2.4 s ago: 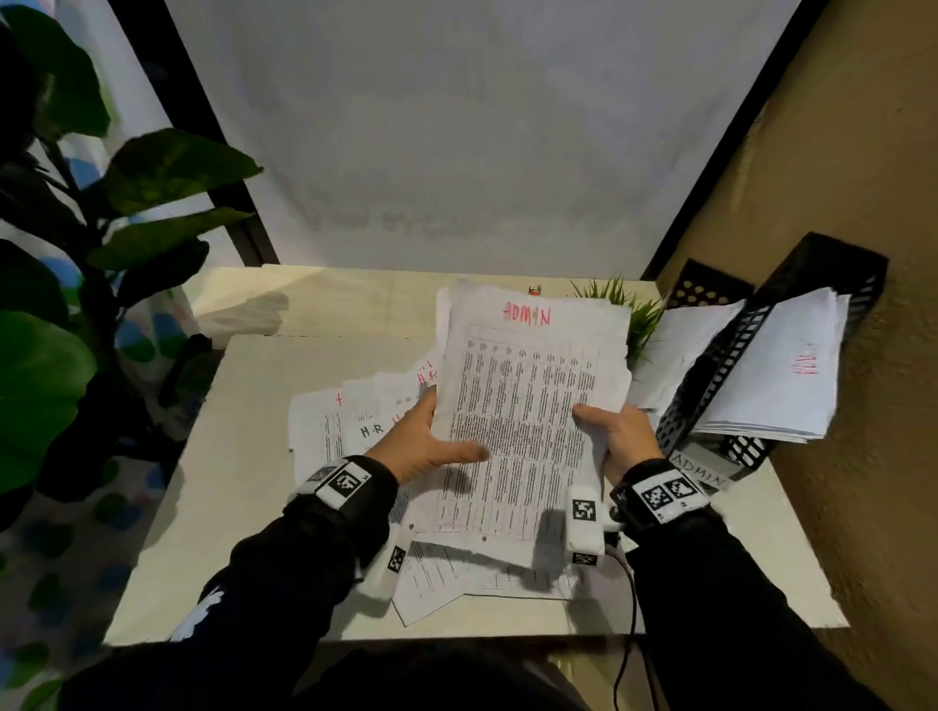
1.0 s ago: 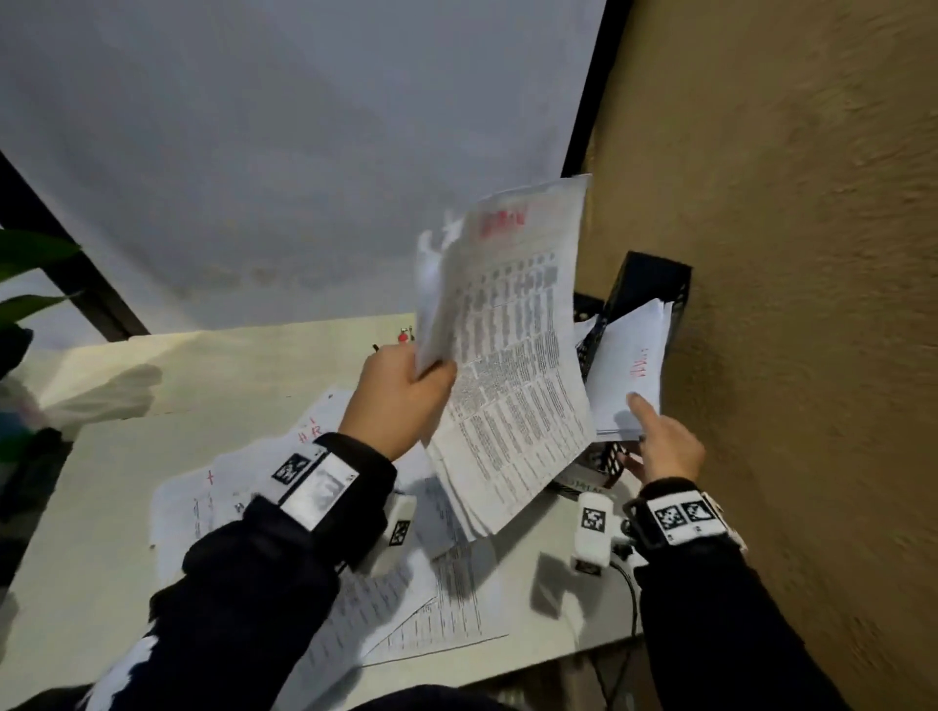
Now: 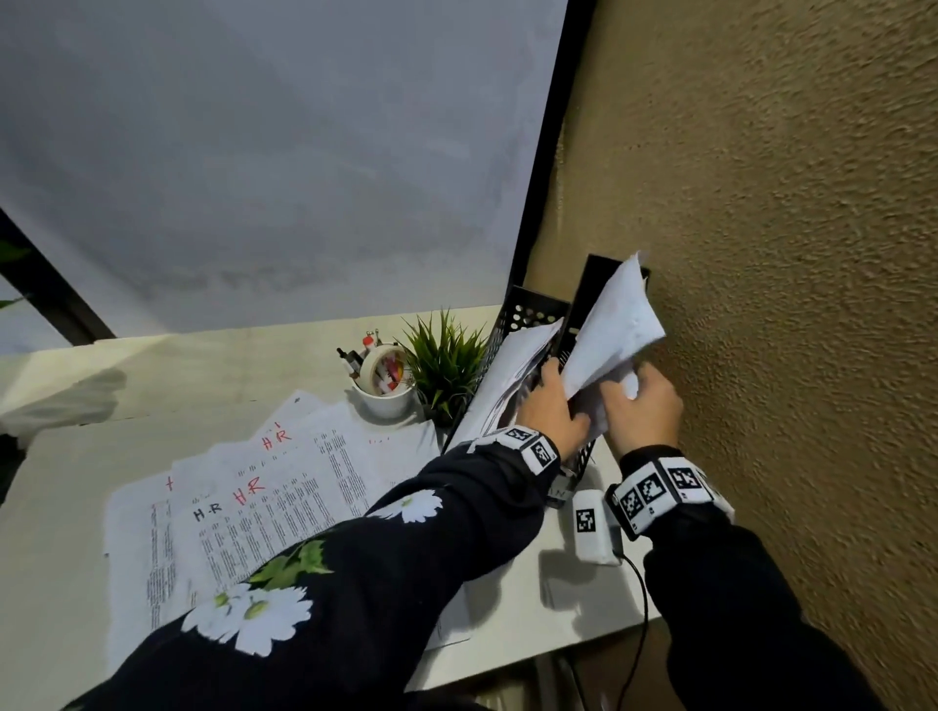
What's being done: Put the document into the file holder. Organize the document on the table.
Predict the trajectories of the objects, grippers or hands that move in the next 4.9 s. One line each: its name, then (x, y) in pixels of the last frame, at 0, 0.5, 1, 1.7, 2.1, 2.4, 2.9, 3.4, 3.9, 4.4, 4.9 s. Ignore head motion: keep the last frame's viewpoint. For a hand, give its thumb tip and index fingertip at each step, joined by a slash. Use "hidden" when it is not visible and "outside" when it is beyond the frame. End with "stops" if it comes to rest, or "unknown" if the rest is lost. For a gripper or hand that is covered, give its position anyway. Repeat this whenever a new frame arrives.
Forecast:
paper stack marked ADMIN in red: (608, 337) (601, 354) (579, 351) (567, 384) stops
paper stack marked HR: (271, 528) (271, 528) (271, 528) (283, 563) (305, 569) (324, 559) (341, 539) (360, 545) (349, 577) (330, 555) (334, 583)
left hand: (578, 414)/(555, 362) (573, 437)/(555, 375) (565, 417)/(550, 364) (231, 562)/(183, 581) (259, 556)/(269, 555) (244, 539)/(251, 527) (247, 519)/(252, 518) (275, 551)/(287, 548) (206, 570)/(175, 572) (182, 538)/(211, 521) (211, 558)/(213, 555)
right hand: (608, 381)/(610, 381) (610, 377)/(611, 387) (570, 384)/(583, 387) (352, 550)/(375, 527) (323, 524)/(372, 504) (354, 537)/(373, 526) (369, 544)/(386, 522) (414, 522)/(422, 501) (410, 549)/(401, 536) (395, 536)/(398, 512) (401, 540)/(407, 516)

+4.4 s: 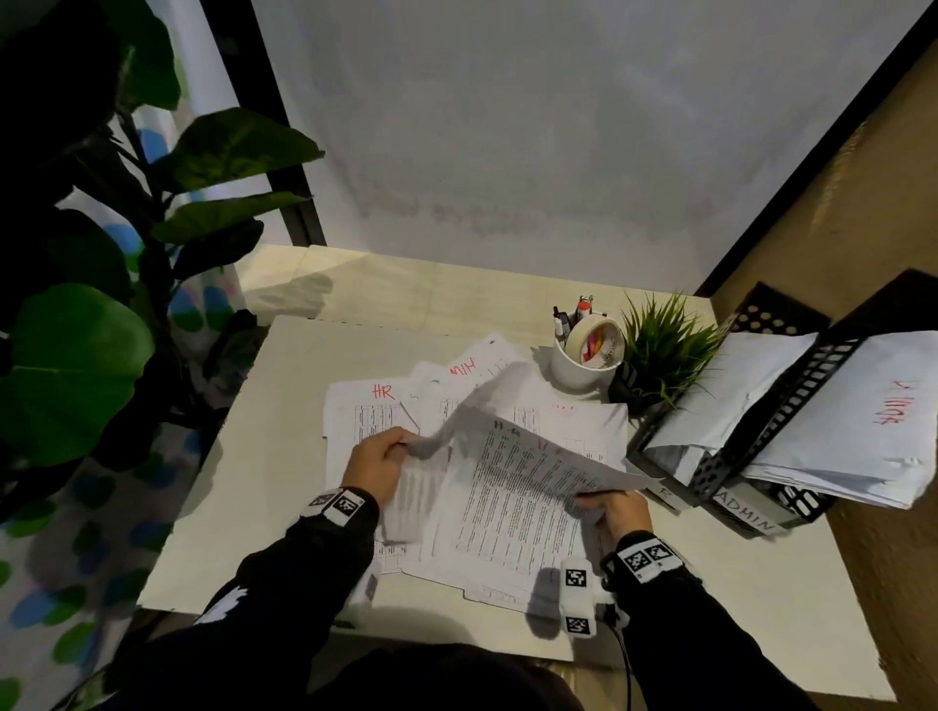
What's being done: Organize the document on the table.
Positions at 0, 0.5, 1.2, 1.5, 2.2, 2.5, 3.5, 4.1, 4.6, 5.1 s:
paper stack marked HR: (520, 506) (511, 531) (525, 514) (523, 539) (522, 532) (524, 496) (516, 474) (555, 486) (504, 465) (539, 411)
left hand: (400, 446)/(426, 440) (415, 471)/(424, 470) (444, 479)/(459, 478) (439, 518)/(471, 522) (319, 453)/(308, 453) (233, 380)/(230, 379) (460, 463)/(449, 443) (344, 406)/(348, 400) (458, 448)/(449, 436) (486, 425)/(469, 397)
right hand: (574, 507)/(582, 485) (582, 513)/(590, 492) (577, 522)/(582, 493) (589, 525)/(579, 497) (574, 525)/(574, 516) (571, 509)/(581, 512) (610, 442)/(570, 449) (576, 511)/(583, 500) (565, 472)/(555, 468) (585, 433)/(599, 404)

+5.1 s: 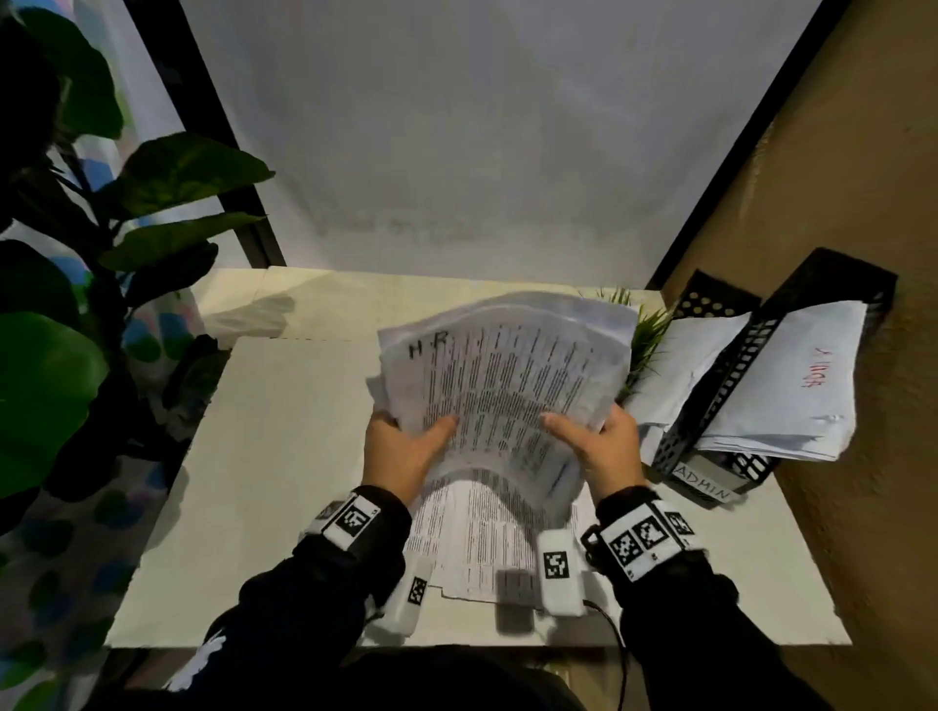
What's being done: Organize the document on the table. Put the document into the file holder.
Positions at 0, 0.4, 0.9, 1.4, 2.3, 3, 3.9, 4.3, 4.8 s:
paper stack marked HR: (501, 403) (508, 438) (567, 338) (630, 320) (705, 323) (698, 343) (679, 365) stops
left hand: (451, 420)/(432, 396) (458, 455)/(448, 449) (500, 369)/(485, 384) (565, 337)/(554, 340) (646, 291)/(651, 289) (669, 366)/(651, 339) (469, 489)/(449, 479) (472, 498)/(459, 482) (409, 476)/(413, 476)
right hand: (544, 419)/(555, 390) (542, 470)/(543, 450) (667, 394)/(700, 367) (644, 391)/(705, 396) (704, 369)/(715, 384) (669, 393)/(680, 377) (574, 506)/(580, 497) (554, 493)/(563, 491) (585, 498)/(596, 489)

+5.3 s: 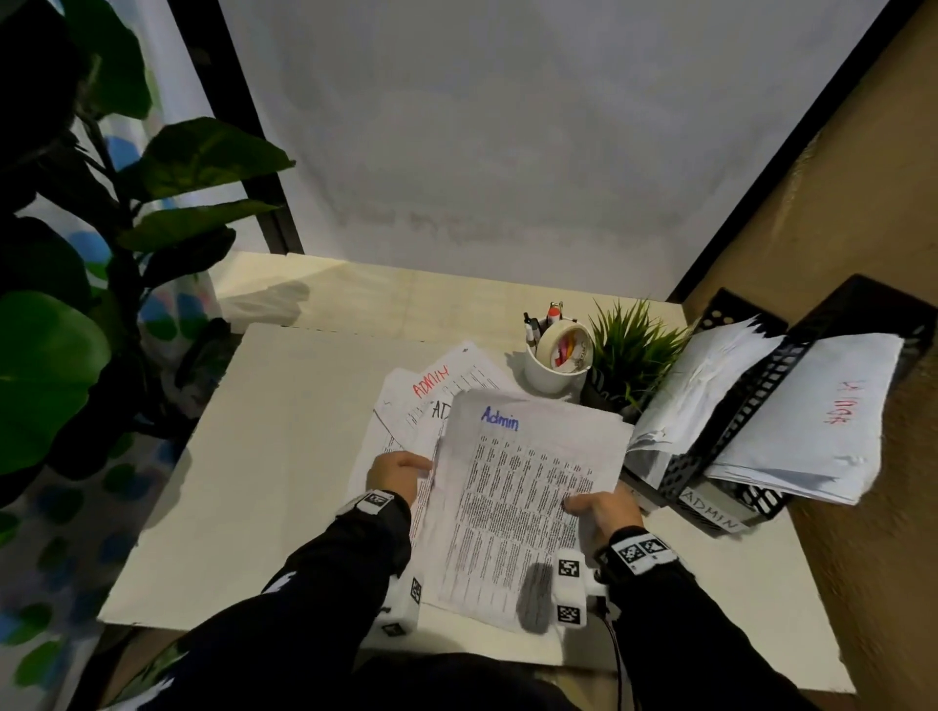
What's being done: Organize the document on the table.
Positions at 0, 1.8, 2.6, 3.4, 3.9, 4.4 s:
paper stack marked Admin in blue and black: (520, 506) (519, 558) (491, 477) (526, 441) (672, 403) (908, 368)
left hand: (410, 480)/(429, 473) (442, 431)/(436, 421) (432, 401)/(442, 397) (474, 439)/(469, 431) (625, 384)/(567, 418) (817, 375)/(840, 344)
right hand: (565, 507)/(569, 490) (586, 533)/(581, 518) (553, 450)/(556, 429) (564, 467)/(567, 447) (901, 414)/(913, 400) (823, 453)/(820, 452)

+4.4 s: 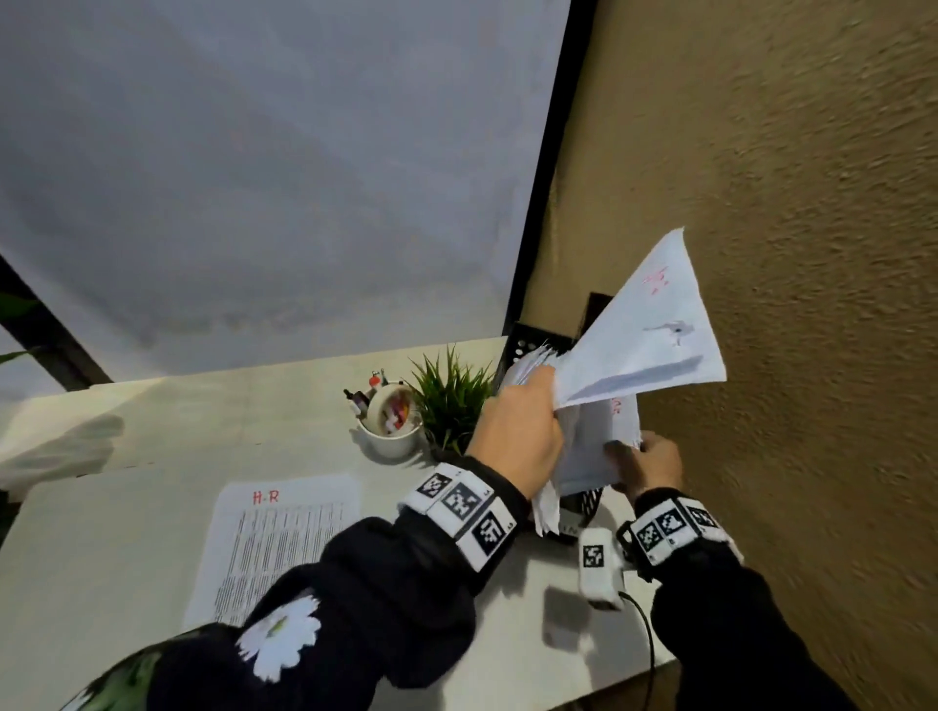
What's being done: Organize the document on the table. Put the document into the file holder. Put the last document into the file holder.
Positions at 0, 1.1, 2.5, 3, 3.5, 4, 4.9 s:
paper stack marked HR: (531, 367) (531, 367) (531, 367) (534, 384) (538, 403) (551, 398) (551, 416)
paper stack marked Admin in blue and black: (616, 367) (591, 397) (604, 412) stops
single sheet marked H-R in red: (271, 557) (271, 557) (264, 492) (494, 429) (472, 418) (500, 432) (538, 374)
left hand: (540, 396)/(554, 364) (546, 464)/(552, 463) (234, 479)/(256, 481) (442, 407)/(463, 360) (454, 363)/(471, 334) (510, 376)/(521, 360) (529, 394)/(543, 366)
right hand: (603, 447)/(606, 446) (611, 430)/(606, 432) (455, 474)/(480, 492) (515, 500)/(508, 504) (530, 470)/(530, 499) (531, 467)/(533, 492) (533, 473)/(537, 490)

